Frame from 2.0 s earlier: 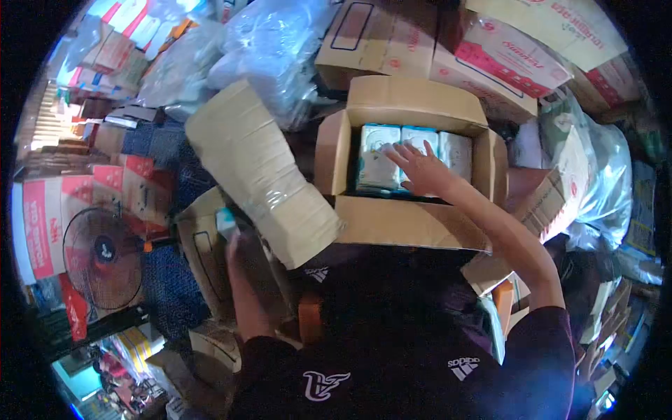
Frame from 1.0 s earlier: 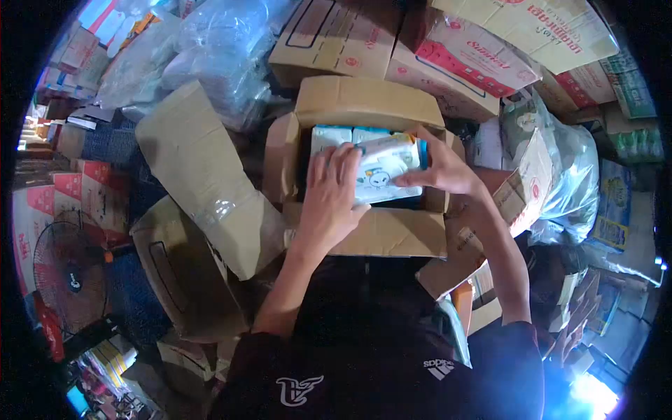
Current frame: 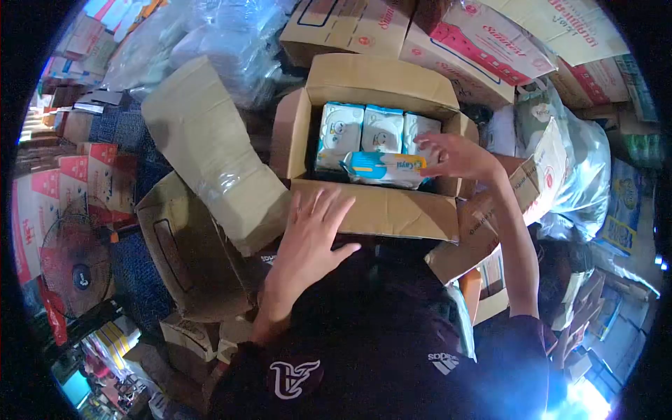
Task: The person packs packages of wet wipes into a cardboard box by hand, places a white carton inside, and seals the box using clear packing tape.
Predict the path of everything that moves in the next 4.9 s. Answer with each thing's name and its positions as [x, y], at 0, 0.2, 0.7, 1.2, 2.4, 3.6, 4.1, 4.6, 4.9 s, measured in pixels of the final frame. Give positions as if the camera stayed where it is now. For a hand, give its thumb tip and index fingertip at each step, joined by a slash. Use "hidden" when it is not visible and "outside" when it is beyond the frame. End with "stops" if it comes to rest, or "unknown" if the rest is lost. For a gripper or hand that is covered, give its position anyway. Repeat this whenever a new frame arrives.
teal and white wet wipes pack: [385, 168] [374, 168] [395, 120] [396, 126] [396, 126] hidden hidden hidden hidden
white FORISE cardboard box: [375, 150] [377, 146] [375, 141] [385, 139] [377, 145] [377, 139] stops
left hand: [351, 232]/[349, 196] [342, 222]/[355, 198] [345, 207]/[358, 193] [348, 158]/[348, 141] [322, 182]/[304, 180] [306, 165]/[283, 163] [291, 162]/[286, 153] [360, 182]/[331, 148] [382, 153]/[358, 136]
right hand: [419, 178]/[412, 142] [393, 184]/[390, 151] [402, 134]/[400, 106] [436, 90]/[434, 85] [470, 108]/[450, 91] [468, 96]/[459, 93] [423, 125]/[412, 94] [420, 126]/[414, 93] [423, 93]/[417, 67]

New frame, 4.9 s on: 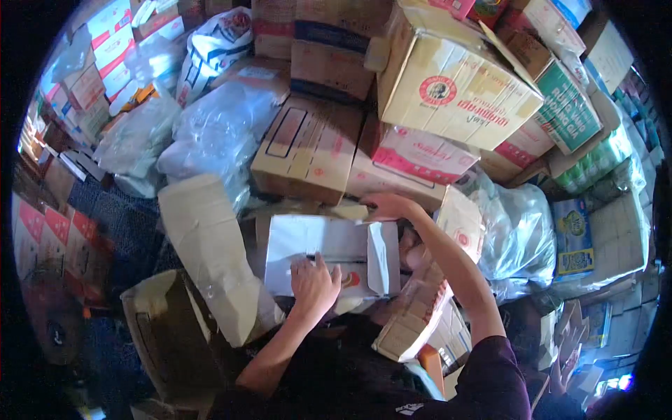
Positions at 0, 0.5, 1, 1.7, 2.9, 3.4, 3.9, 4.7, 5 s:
roll of clear packing tape: [377, 54] [368, 59] [362, 46] [371, 51] outside hidden hidden [645, 243] [657, 200]
left hand: [335, 270]/[316, 258] [325, 252]/[317, 262] [309, 255]/[305, 267] [310, 256]/[304, 267] [404, 158]/[396, 141] unknown
right hand: [365, 217]/[360, 195] [351, 61]/[357, 65] [350, 53]/[355, 62] [350, 75]/[353, 76] outside unknown

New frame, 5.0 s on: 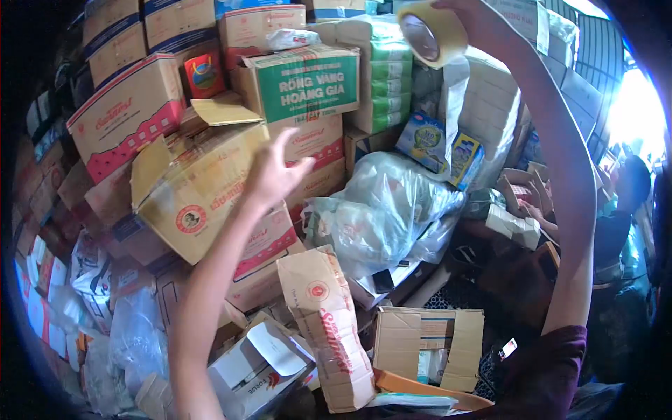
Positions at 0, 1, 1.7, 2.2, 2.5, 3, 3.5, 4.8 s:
roll of clear packing tape: [433, 34] hidden [266, 59] [282, 235] [288, 244] [302, 244] [321, 259] [313, 272]
left hand: [305, 158]/[292, 128] [185, 297]/[252, 351] [201, 389]/[204, 389] [202, 399]/[206, 399] [208, 405]/[211, 404] [216, 408]/[217, 405] [221, 407]/[220, 402] [199, 384]/[216, 389]

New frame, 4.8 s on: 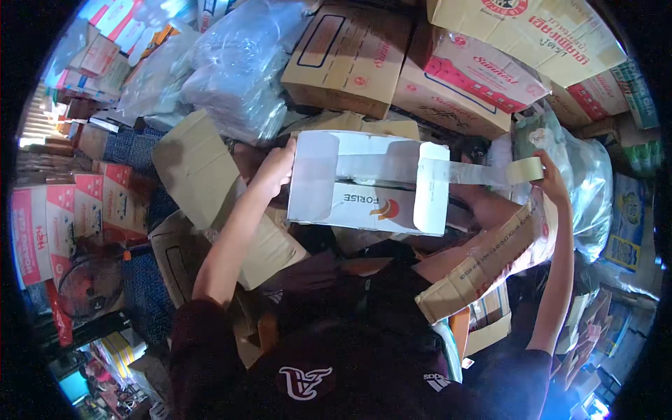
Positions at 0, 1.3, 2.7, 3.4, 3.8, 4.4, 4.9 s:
roll of clear packing tape: [525, 170] [551, 194] [542, 212] [545, 211] [543, 215] [552, 225] [563, 220]
left hand: [289, 139]/[301, 157] [553, 220]/[552, 213] [522, 212]/[515, 209] [516, 213]/[513, 206] [509, 207]/[506, 203] [519, 270]/[512, 249] [566, 264]/[567, 216]
right hand: [531, 179]/[532, 157] [550, 200]/[555, 179] [554, 218]/[545, 204] [539, 219]/[539, 202] [547, 223]/[544, 211] [558, 217]/[554, 218] [568, 189]/[562, 203]

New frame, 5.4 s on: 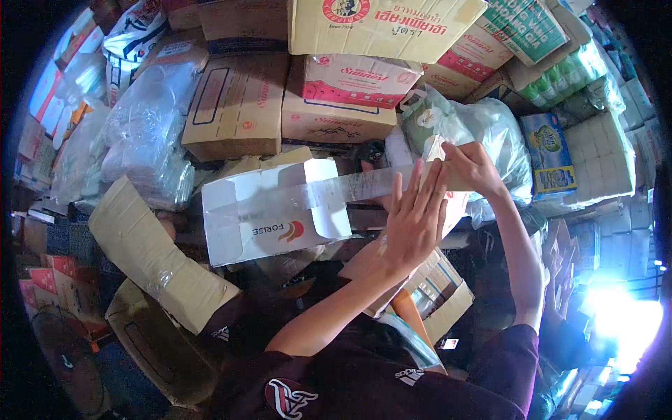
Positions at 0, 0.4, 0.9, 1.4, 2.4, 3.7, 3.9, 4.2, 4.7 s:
roll of clear packing tape: [452, 175] [453, 187] [444, 190] [440, 191] [424, 187] [403, 184] [401, 184] [425, 187] [418, 181]
left hand: [446, 204]/[442, 167] [437, 212]/[439, 177] [417, 213]/[420, 178] [409, 213]/[409, 178] [387, 208]/[385, 171] [368, 197]/[361, 163] [367, 192]/[359, 156] [404, 176]/[411, 139] [382, 180]/[394, 148]
right hand: [445, 145]/[453, 169] [444, 156]/[449, 178] [445, 158]/[443, 180] [446, 156]/[440, 178] [444, 154]/[429, 164] [426, 159]/[407, 157] [425, 159]/[407, 156] [432, 159]/[423, 147] [422, 164]/[416, 158]

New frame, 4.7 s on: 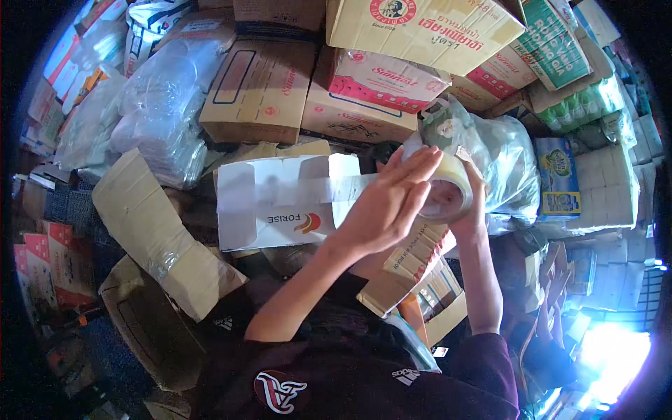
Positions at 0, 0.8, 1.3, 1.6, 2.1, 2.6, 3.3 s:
roll of clear packing tape: [443, 189] [424, 178] [419, 179] [413, 180] [416, 175] [409, 183] [402, 193]
left hand: [425, 184]/[437, 155] [393, 186]/[389, 152] [385, 188]/[376, 156] [373, 176]/[360, 139] [383, 195]/[378, 166] [341, 203]/[330, 206] [335, 207]/[329, 215]
right hand: [450, 173]/[445, 166] [454, 160]/[444, 173] [440, 163]/[434, 185] [441, 165]/[430, 181] [453, 157]/[422, 154] [425, 170]/[415, 169] [396, 192]/[404, 186]

